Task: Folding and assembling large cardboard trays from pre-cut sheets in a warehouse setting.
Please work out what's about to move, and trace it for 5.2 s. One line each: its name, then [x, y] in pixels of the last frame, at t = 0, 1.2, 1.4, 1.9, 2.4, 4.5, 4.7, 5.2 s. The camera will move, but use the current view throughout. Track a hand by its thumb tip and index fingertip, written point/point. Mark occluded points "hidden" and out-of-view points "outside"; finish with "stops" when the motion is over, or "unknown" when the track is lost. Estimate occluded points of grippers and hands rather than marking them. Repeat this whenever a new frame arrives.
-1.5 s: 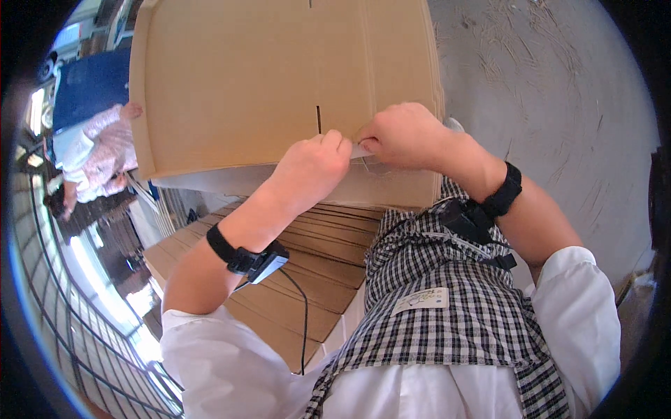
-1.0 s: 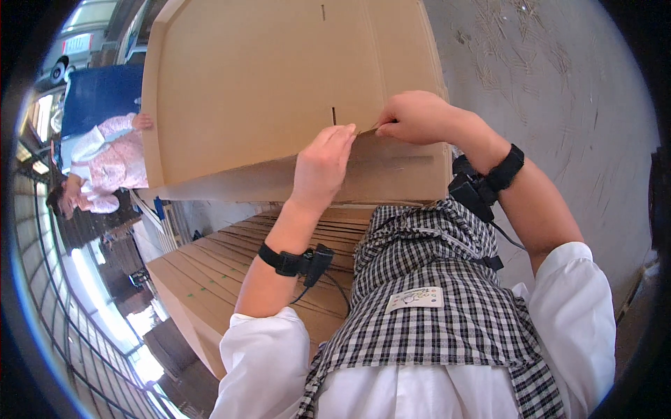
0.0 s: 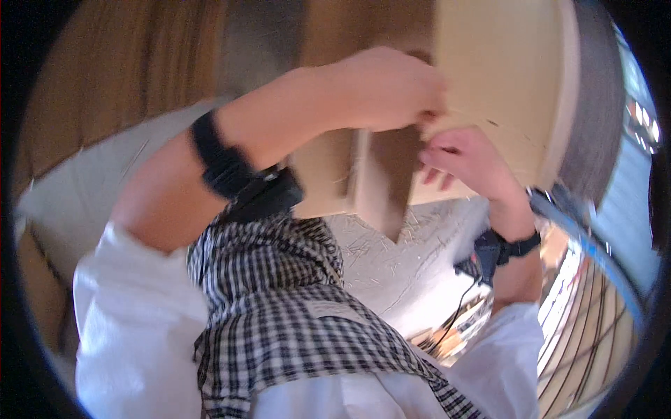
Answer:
large cardboard tray: [477, 52] outside outside outside outside [478, 54] [473, 48] [505, 59]
left hand: [410, 121]/[410, 112] [360, 68]/[354, 54] [347, 58]/[344, 45] [342, 62]/[340, 45] [339, 78]/[355, 59] [283, 265]/[306, 232] [247, 210]/[259, 204] [101, 111]/[66, 107]
right hand: [419, 157]/[414, 164] [375, 115]/[383, 122] [369, 116]/[379, 114] [371, 129]/[379, 122] [370, 188]/[368, 188] [336, 260]/[326, 254] [423, 198]/[414, 184] [527, 175]/[531, 174]

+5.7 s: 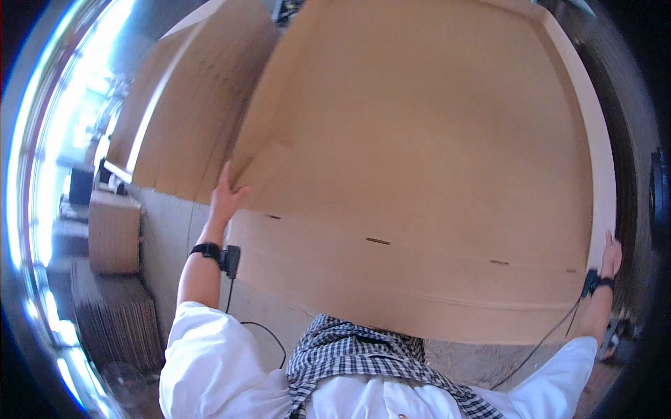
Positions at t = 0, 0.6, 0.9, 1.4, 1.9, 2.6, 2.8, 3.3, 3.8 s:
large cardboard tray: [419, 141] [321, 174] [267, 175] [332, 137] [421, 139] [542, 128] [528, 129] [477, 152] [432, 160]
left hand: [246, 189]/[228, 162] [248, 223]/[253, 216] [230, 223]/[235, 188] [257, 225]/[255, 202] [253, 257]/[263, 239] [578, 237]/[548, 252] [540, 231]/[515, 216] [408, 302]/[427, 278] [447, 304]/[468, 273]
right hand: [608, 232]/[613, 242] [293, 314]/[281, 289] [287, 316]/[275, 303] [309, 203]/[339, 191] [424, 298]/[420, 259] [472, 296]/[497, 241] [468, 309]/[481, 288] [564, 293]/[559, 270] [575, 298]/[556, 275]

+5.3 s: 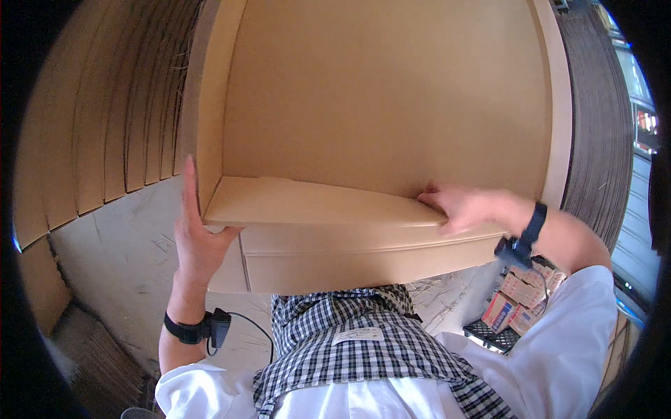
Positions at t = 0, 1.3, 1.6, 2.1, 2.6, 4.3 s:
large cardboard tray: [388, 89] [374, 97] [416, 93] [438, 41] [597, 88] hidden
left hand: [242, 216]/[187, 156] [276, 229]/[236, 171] [236, 230]/[207, 194] [221, 242]/[235, 208] [105, 311]/[119, 256] unknown
right hand: [439, 235]/[418, 202] [323, 247]/[304, 210] [265, 246]/[271, 226] [535, 165]/[514, 147] [566, 203]/[556, 228] [294, 268]/[361, 174]

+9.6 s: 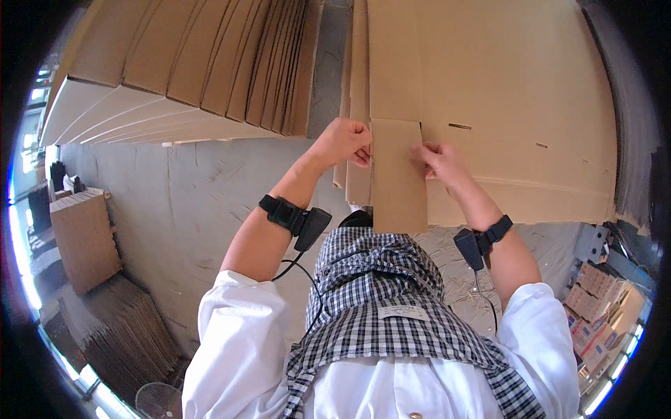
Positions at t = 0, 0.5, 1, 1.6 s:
flat pre-cut cardboard sheet: [493, 79] [499, 97] [489, 100] [542, 62]
left hand: [373, 137]/[372, 149] [370, 142]/[366, 152] [360, 146]/[355, 154] [369, 171]/[363, 170]
right hand: [416, 145]/[417, 155] [406, 149]/[403, 155] [399, 154]/[399, 160] [398, 161]/[397, 162]

